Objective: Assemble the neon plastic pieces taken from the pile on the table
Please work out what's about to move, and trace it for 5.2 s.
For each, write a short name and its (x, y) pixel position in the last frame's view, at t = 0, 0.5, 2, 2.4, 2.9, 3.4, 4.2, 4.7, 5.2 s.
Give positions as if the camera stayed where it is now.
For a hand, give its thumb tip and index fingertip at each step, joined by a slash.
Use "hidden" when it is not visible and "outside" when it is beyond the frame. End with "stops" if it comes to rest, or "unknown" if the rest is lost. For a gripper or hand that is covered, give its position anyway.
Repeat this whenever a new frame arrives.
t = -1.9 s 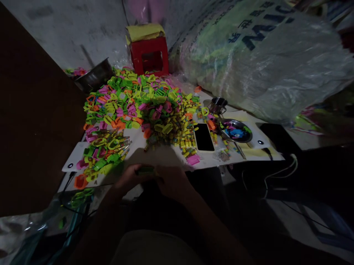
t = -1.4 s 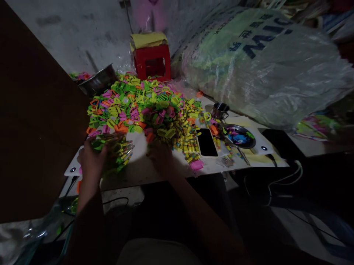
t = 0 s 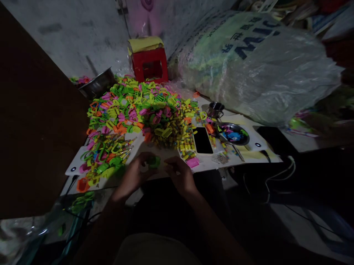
orange plastic shell: (148, 137) (148, 137) (148, 137) (147, 135) (147, 153) (147, 160) stops
small yellow plastic insert: hidden hidden hidden hidden (162, 156) (162, 161) (161, 161) (162, 160) (160, 163)
left hand: (156, 168)/(153, 156) (157, 170)/(157, 157) (139, 141)/(136, 135) (149, 138)/(147, 138) (149, 157)/(148, 150) (155, 165)/(151, 154) (156, 164)/(152, 154) (156, 164)/(152, 155) (155, 166)/(152, 157)
right hand: (164, 166)/(164, 163) (163, 169)/(163, 167) (157, 157)/(157, 152) (158, 160)/(158, 158) (164, 158)/(163, 156) (165, 163)/(162, 160) (164, 164)/(161, 162) (164, 164)/(163, 160) (163, 166)/(161, 165)

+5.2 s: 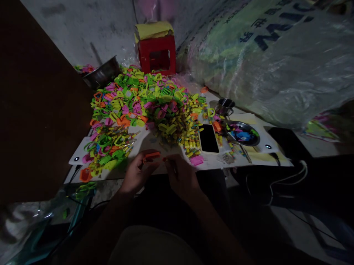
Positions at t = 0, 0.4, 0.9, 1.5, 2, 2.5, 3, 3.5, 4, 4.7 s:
orange plastic shell: (152, 156) (154, 160) (149, 155) (153, 157) (154, 163) (116, 142) hidden hidden hidden hidden
pink plastic shell: hidden hidden (150, 125) (150, 125) (150, 125) (150, 125) (150, 125) (151, 124) (163, 155) (158, 159)
small yellow plastic insert: hidden hidden hidden hidden hidden hidden (165, 152) (168, 153) (170, 158) (169, 161)
left hand: (159, 162)/(156, 152) (160, 163)/(156, 154) (158, 159)/(154, 149) (161, 166)/(157, 154) (162, 166)/(158, 157) (125, 142)/(119, 136) (135, 126)/(132, 118) (153, 128)/(153, 125) (161, 162)/(162, 157) (164, 164)/(162, 154)
right hand: (168, 163)/(165, 161) (169, 164)/(165, 165) (165, 164)/(163, 164) (170, 164)/(167, 158) (164, 168)/(167, 167) (159, 158)/(161, 146) (165, 154)/(164, 151) (170, 155)/(167, 152) (161, 158)/(162, 157) (169, 161)/(166, 156)

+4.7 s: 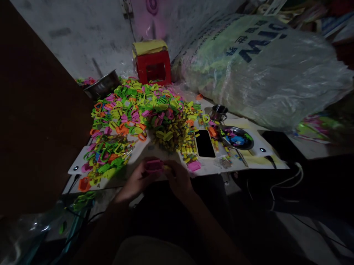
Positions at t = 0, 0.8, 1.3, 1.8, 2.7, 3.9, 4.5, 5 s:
pink plastic shell: (153, 166) (149, 166) (137, 161) hidden hidden hidden hidden hidden
yellow plastic shell: hidden hidden hidden hidden hidden (156, 147) (162, 162) (161, 164)
left hand: (160, 171)/(159, 161) (157, 169)/(153, 163) (143, 163)/(140, 159) unknown
right hand: (165, 168)/(162, 163) (160, 174)/(160, 167) (154, 177)/(157, 164) (161, 170)/(160, 159) (168, 158)/(167, 158) unknown

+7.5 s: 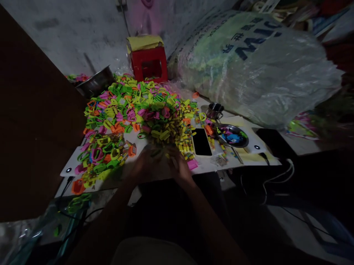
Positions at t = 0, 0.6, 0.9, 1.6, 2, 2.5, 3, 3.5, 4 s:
green plastic shell: (154, 154) (148, 158) (151, 165) (148, 168) (148, 171) (148, 171) (147, 175) (120, 154) hidden
small yellow plastic insert: (168, 155) (166, 161) (162, 164) (161, 167) (161, 169) (160, 169) hidden hidden hidden
left hand: (159, 160)/(159, 152) (156, 164)/(151, 154) (158, 168)/(154, 158) (156, 171)/(149, 167) (153, 173)/(147, 168) (156, 176)/(148, 169) (154, 178)/(147, 177) (128, 155)/(121, 152) (114, 137)/(104, 131)
right hand: (168, 160)/(165, 154) (167, 163)/(163, 158) (167, 165)/(162, 162) (161, 176)/(159, 176) (165, 172)/(160, 169) (165, 172)/(160, 172) (158, 181)/(159, 179) (156, 171)/(160, 157) (169, 159)/(167, 155)

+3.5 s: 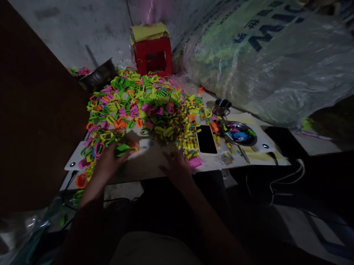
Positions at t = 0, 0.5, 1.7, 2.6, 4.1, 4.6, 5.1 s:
left hand: (132, 151)/(124, 147) (117, 132)/(107, 126) unknown
right hand: (159, 167)/(164, 154) (173, 156)/(171, 151) (164, 169)/(158, 164) (167, 170)/(166, 163) (174, 158)/(170, 152) (168, 156)/(168, 156) (171, 156)/(175, 157)

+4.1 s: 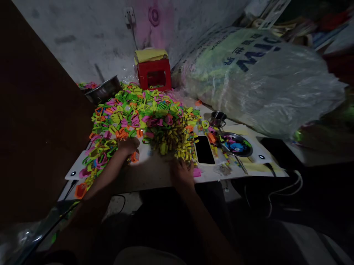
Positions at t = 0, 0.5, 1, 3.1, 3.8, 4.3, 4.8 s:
yellow plastic shell: hidden hidden hidden hidden hidden (161, 170) (157, 177)
small yellow plastic insert: hidden hidden (170, 168) (163, 172) (169, 170) (173, 170) (165, 177)
right hand: (173, 168)/(170, 162) (167, 166)/(168, 166) (170, 166)/(174, 167) (163, 172)/(163, 172) (167, 169)/(167, 171) (174, 171)/(173, 168) (168, 179)/(164, 176)

